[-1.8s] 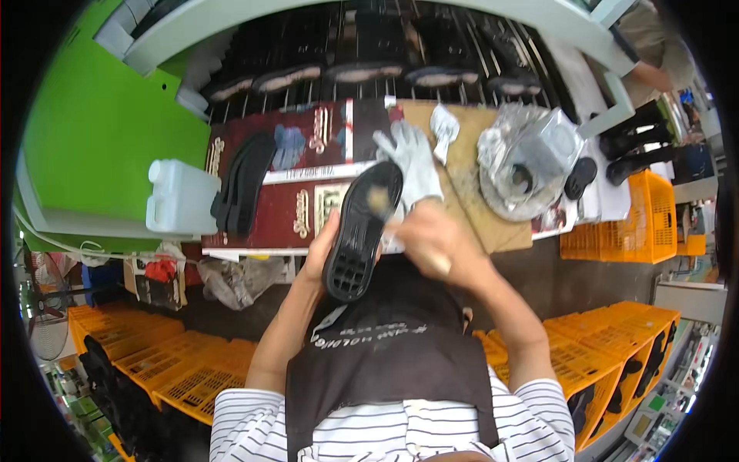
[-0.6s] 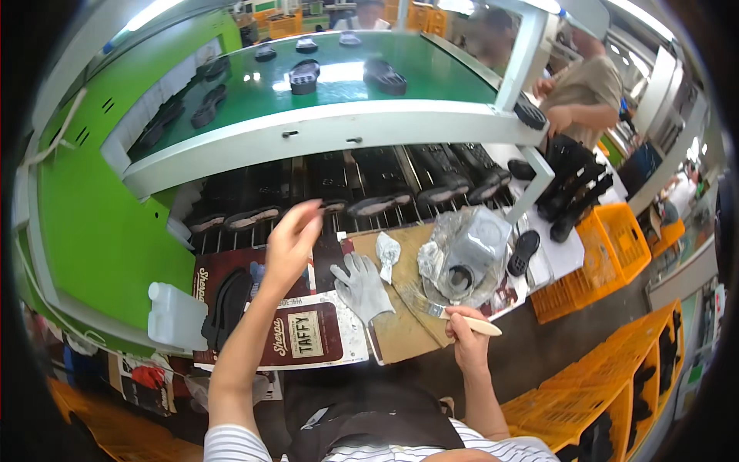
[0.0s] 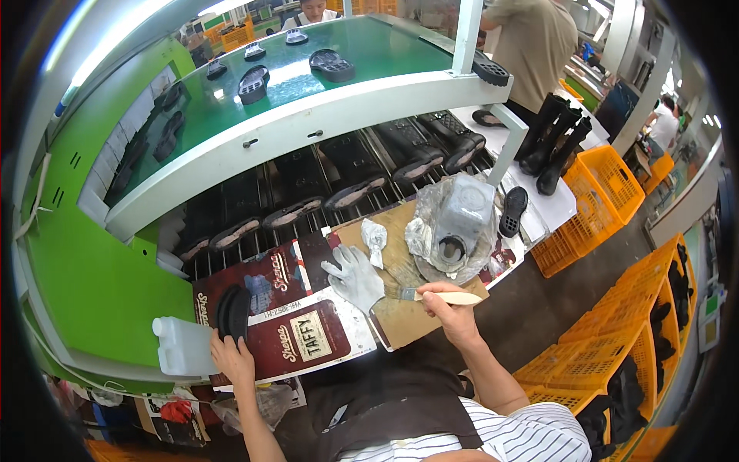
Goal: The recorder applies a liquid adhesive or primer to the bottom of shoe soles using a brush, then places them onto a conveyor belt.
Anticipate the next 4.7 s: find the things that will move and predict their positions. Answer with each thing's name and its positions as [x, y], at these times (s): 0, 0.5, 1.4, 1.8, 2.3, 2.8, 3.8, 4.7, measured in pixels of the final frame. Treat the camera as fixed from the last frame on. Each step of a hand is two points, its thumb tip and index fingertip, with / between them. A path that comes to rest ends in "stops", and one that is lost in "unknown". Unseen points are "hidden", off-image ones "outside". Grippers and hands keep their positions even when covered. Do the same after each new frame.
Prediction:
wooden-handled brush: [434, 297] [487, 264] [477, 263] [485, 263] [479, 262] [465, 268] [373, 331] [370, 310]
black shoe sole: [233, 314] [203, 319] [318, 319] [337, 321] [345, 313] [330, 309] [359, 328] [345, 344]
left hand: [238, 342]/[229, 340] [203, 335]/[210, 312] [330, 336]/[317, 299] [354, 338]/[335, 300] [358, 332]/[338, 296] [363, 318]/[325, 280] [396, 347]/[372, 303] [312, 336]/[365, 325]
right hand: [427, 294]/[418, 292] [474, 262]/[472, 258] [467, 257]/[470, 261] [476, 257]/[477, 261] [478, 270]/[472, 264] [472, 270]/[470, 266] [368, 333]/[368, 327] [366, 311]/[366, 308]

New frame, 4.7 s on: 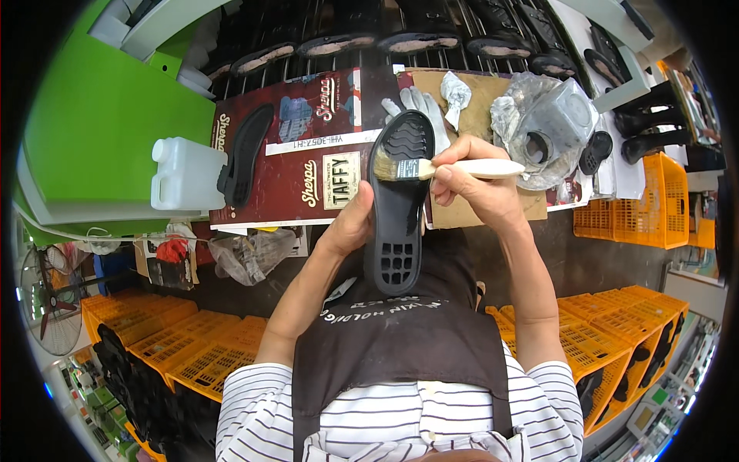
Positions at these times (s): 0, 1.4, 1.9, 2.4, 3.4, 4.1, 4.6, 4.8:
wooden-handled brush: [445, 170] [421, 227] [416, 214] [487, 188] [460, 183] [426, 195] [433, 200] [406, 273]
black shoe sole: [398, 202] [395, 227] [402, 247] [368, 209] [389, 216] [375, 208] [378, 199] [371, 191]
left hand: [355, 179]/[420, 188] [417, 191]/[437, 223] [416, 238]/[413, 248] [347, 160]/[403, 179] [369, 182]/[400, 182] [346, 171]/[393, 191] [347, 171]/[392, 189] [343, 166]/[386, 182]
right hand: [440, 169]/[438, 166] [427, 237]/[421, 223] [424, 235]/[423, 220] [488, 207]/[486, 198] [443, 182]/[444, 177] [431, 213]/[416, 199] [423, 208]/[420, 193] [397, 281]/[390, 272]

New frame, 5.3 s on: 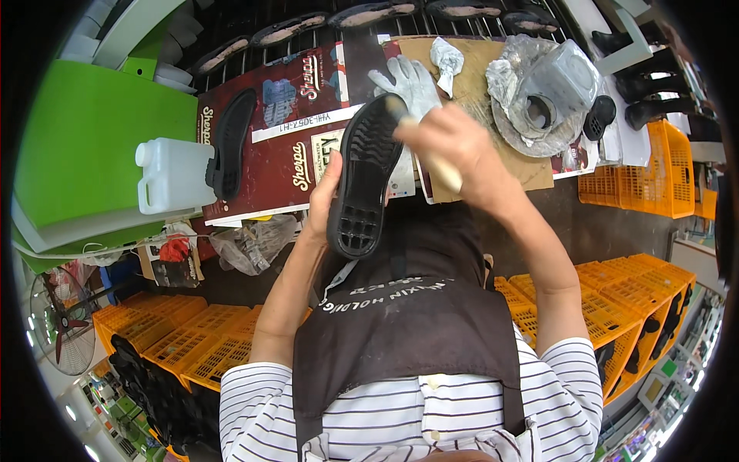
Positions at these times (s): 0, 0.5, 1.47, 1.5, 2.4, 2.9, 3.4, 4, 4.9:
wooden-handled brush: [423, 143] [429, 152] [565, 149] [565, 149] [517, 143] [578, 147] [553, 120] [576, 140] [509, 185]
black shoe sole: [367, 177] [372, 181] [472, 14] outside hidden hidden hidden hidden hidden
black shoe sole: [232, 143] [232, 143] [232, 143] [232, 143] [229, 137] [267, 149] [255, 131] [331, 141] [368, 142]
left hand: [335, 151]/[383, 165] [339, 148]/[390, 170] outside/[497, 8] outside [240, 149]/[211, 134] [260, 148]/[249, 148] [260, 157]/[234, 152] [297, 129]/[345, 120] [423, 155]/[392, 100]
right hand: [419, 148]/[403, 134] [432, 170]/[415, 158] [564, 160]/[559, 147] [566, 161]/[560, 148] [519, 141]/[513, 131] [576, 140]/[570, 134] [539, 114]/[541, 116] [566, 125]/[561, 132] [498, 195]/[507, 171]

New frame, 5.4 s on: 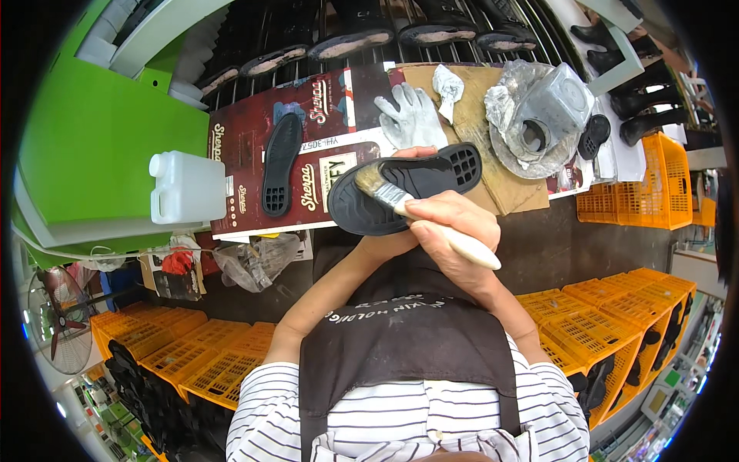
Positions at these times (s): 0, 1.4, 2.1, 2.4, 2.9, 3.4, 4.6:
wooden-handled brush: [425, 215] [415, 210] [412, 243] [407, 249] [400, 226] [465, 198] [460, 194]
black shoe sole: [404, 188] [361, 181] [336, 244] [338, 260] [370, 258] [336, 231] [386, 196]
left hand: [440, 214]/[421, 151] [334, 162]/[384, 159] [384, 180]/[407, 196] [402, 216]/[412, 243] [403, 217]/[409, 239] [376, 176]/[406, 212] [364, 194]/[381, 170]
right hand: [409, 228]/[410, 205] [405, 223]/[394, 209] [410, 267]/[398, 248] [414, 272]/[394, 257] [411, 245]/[391, 248] [469, 217]/[452, 212] [449, 188]/[446, 190]

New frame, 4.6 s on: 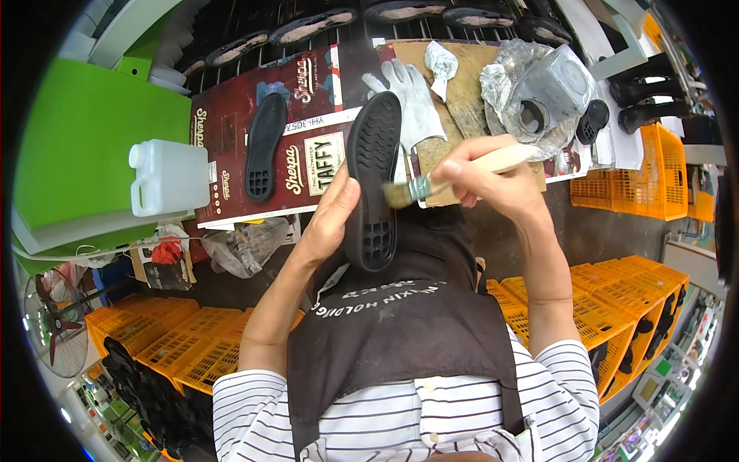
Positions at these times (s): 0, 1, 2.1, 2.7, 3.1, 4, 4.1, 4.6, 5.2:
wooden-handled brush: [456, 176] [432, 171] [428, 169] [435, 157] [561, 163] [563, 154] [564, 143] [560, 132] [550, 148]
black shoe sole: [373, 180] [368, 178] [364, 198] [374, 174] [419, 146] hidden hidden hidden hidden
black shoe sole: [264, 147] [264, 147] [264, 147] [264, 147] [264, 147] [265, 137] [264, 137] [261, 133] [340, 126]
left hand: [351, 175]/[370, 149] [332, 161]/[379, 165] [338, 162]/[386, 184] [347, 161]/[384, 160] [382, 129]/[438, 135] [269, 135]/[240, 122] [268, 161]/[238, 152] [256, 146]/[261, 140] [300, 139]/[348, 123]
right hand: [444, 170]/[440, 171] [420, 185]/[413, 170] [428, 184]/[416, 174] [420, 165]/[415, 161] [565, 158]/[552, 154] [558, 147]/[554, 141] [556, 134]/[554, 133] [550, 120]/[546, 125] [542, 149]/[543, 137]

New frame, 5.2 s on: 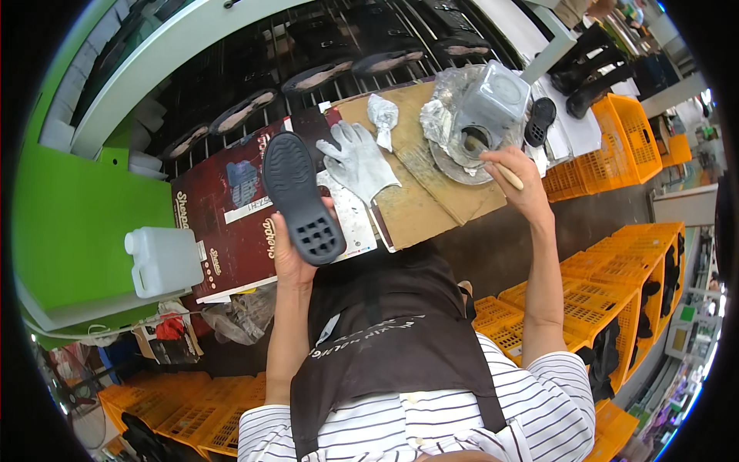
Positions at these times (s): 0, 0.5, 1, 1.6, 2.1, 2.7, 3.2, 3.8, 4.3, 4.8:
wooden-handled brush: [497, 165] [519, 174] [436, 200] [364, 235] [395, 182] [374, 214] [358, 242] [357, 273] [357, 278] [340, 257]
black shoe sole: [301, 199] [303, 195] [321, 199] [363, 208] [363, 231] [335, 242] [314, 228] [328, 250] [336, 277] [353, 282]
left hand: [271, 215]/[309, 193] [339, 209]/[313, 166] [373, 204]/[328, 158] [403, 238]/[390, 208] [355, 255]/[375, 216] [297, 223]/[352, 224] [283, 203]/[324, 186] [314, 210]/[351, 211] [364, 260]/[374, 261] [360, 283]/[369, 273]
right hand: [489, 169]/[487, 157] [513, 176]/[508, 166] [431, 199]/[432, 190] [350, 238]/[349, 227] [380, 182]/[376, 176] [361, 223]/[356, 215] [345, 253]/[342, 244] [353, 284]/[348, 277] [360, 296]/[354, 283] [352, 273]/[341, 275]

